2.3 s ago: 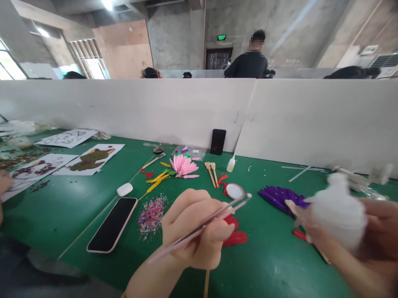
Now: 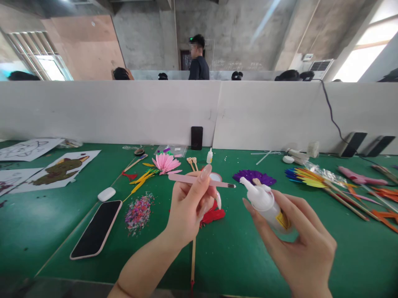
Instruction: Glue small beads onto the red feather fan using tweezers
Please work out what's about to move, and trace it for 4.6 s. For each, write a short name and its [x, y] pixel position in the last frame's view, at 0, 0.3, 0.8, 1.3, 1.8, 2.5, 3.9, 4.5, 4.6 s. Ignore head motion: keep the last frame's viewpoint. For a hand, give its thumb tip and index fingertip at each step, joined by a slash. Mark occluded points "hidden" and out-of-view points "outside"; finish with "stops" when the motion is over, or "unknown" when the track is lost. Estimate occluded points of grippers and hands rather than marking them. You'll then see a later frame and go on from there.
pink tweezers: [201, 181] [201, 181] [206, 213] [212, 232] [210, 234] [205, 230] [137, 153] [199, 190] [199, 190]
white glue bottle: [269, 208] [270, 216] [272, 219] [271, 227] [268, 231] [267, 232] hidden [241, 188] [240, 188]
small white bead: [234, 186] [235, 182] [239, 187] [242, 193] [241, 195] [234, 191] [156, 142] hidden hidden
left hand: [205, 171]/[212, 200] [209, 173]/[219, 196] [224, 200]/[228, 206] [233, 215]/[229, 210] [233, 215]/[230, 214] [223, 211]/[223, 208] [147, 141]/[150, 152] [207, 189]/[202, 203] [206, 191]/[201, 204]
right hand: [256, 210]/[263, 193] [255, 212]/[262, 198] [252, 217]/[260, 202] [252, 225]/[252, 213] [253, 228]/[251, 215] [250, 234]/[251, 218] unknown

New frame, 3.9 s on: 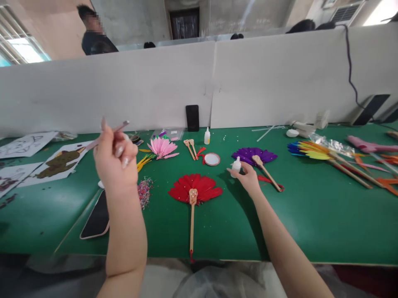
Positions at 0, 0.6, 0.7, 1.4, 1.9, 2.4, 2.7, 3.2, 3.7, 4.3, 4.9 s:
pink tweezers: [104, 137] [194, 171] stops
left hand: [114, 122]/[123, 136] [202, 171]/[197, 184] [201, 172]/[196, 185] stops

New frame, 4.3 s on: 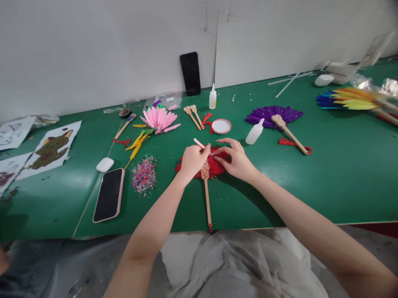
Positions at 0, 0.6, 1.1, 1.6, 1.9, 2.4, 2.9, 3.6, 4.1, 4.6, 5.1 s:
left hand: [211, 144]/[203, 160] [210, 143]/[203, 160] [210, 143]/[202, 160] [210, 143]/[201, 159] [210, 142]/[200, 159] [210, 142]/[201, 159] [207, 138]/[204, 157] [216, 140]/[210, 160] [210, 140]/[206, 159] [217, 146]/[212, 161] [214, 146]/[209, 161]
right hand: [218, 158]/[216, 156] [221, 153]/[219, 156] [218, 157]/[213, 158] [219, 157]/[213, 159] [219, 156]/[214, 158] [218, 157]/[212, 159] [219, 156]/[214, 158] [219, 154]/[221, 156] [223, 159]/[224, 159] [222, 164]/[222, 162] [223, 165]/[221, 164]

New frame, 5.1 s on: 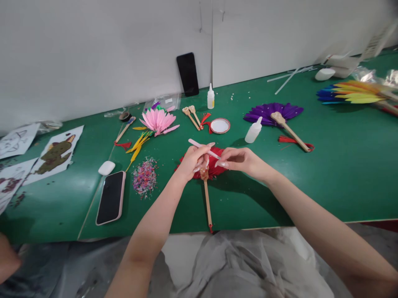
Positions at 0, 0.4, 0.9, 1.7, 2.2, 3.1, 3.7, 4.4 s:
pink tweezers: [205, 149] [205, 149] [206, 150] [210, 156] stops
left hand: [212, 146]/[207, 161] [213, 146]/[208, 162] [214, 147]/[209, 163] [219, 155]/[211, 168] [218, 155]/[211, 166] [217, 154]/[208, 169] stops
right hand: [221, 166]/[219, 165] [221, 165]/[220, 165] [221, 164]/[221, 164] [225, 174]/[221, 174] [226, 173]/[221, 173] [226, 172]/[221, 172] stops

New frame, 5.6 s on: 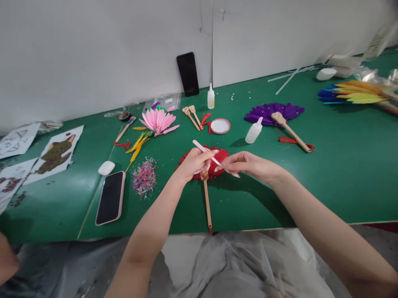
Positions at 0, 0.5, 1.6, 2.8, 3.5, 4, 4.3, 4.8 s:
pink tweezers: [207, 153] [206, 152] [207, 151] [168, 96] [176, 96] [185, 101] [191, 104] [182, 104]
left hand: [216, 152]/[208, 167] [215, 152]/[207, 165] [217, 147]/[209, 164] [186, 65]/[195, 114] [181, 69]/[196, 113] [200, 80]/[206, 118] [215, 74]/[213, 123] [204, 69]/[207, 122]
right hand: [225, 168]/[222, 172] [225, 167]/[220, 171] [221, 157]/[224, 167] [210, 67]/[216, 102] [232, 58]/[231, 91] [222, 63]/[228, 98] [227, 67]/[240, 103] [226, 64]/[226, 96]

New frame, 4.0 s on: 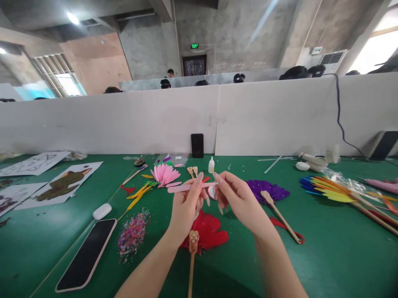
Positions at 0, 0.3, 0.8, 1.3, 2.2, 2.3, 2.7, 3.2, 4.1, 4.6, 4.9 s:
pink tweezers: [192, 187] [195, 193] [189, 193] [189, 194] [188, 200] [188, 200] [189, 200] [189, 203] [180, 187] [205, 186] [208, 184]
left hand: [202, 180]/[203, 200] [209, 184]/[206, 207] [204, 182]/[202, 206] [204, 183]/[202, 207] [204, 189]/[202, 215] [205, 190]/[202, 215] [206, 190]/[202, 214] [206, 189]/[205, 215] [192, 178]/[194, 196] [213, 185]/[210, 196] [216, 188]/[213, 185]
right hand: [215, 175]/[217, 192] [217, 177]/[224, 197] [215, 179]/[216, 191] [215, 178]/[215, 195] [221, 178]/[222, 195] [219, 179]/[219, 189] [221, 177]/[216, 187] [215, 183]/[212, 196] [233, 178]/[233, 192] [260, 171]/[254, 182] [265, 177]/[263, 185]

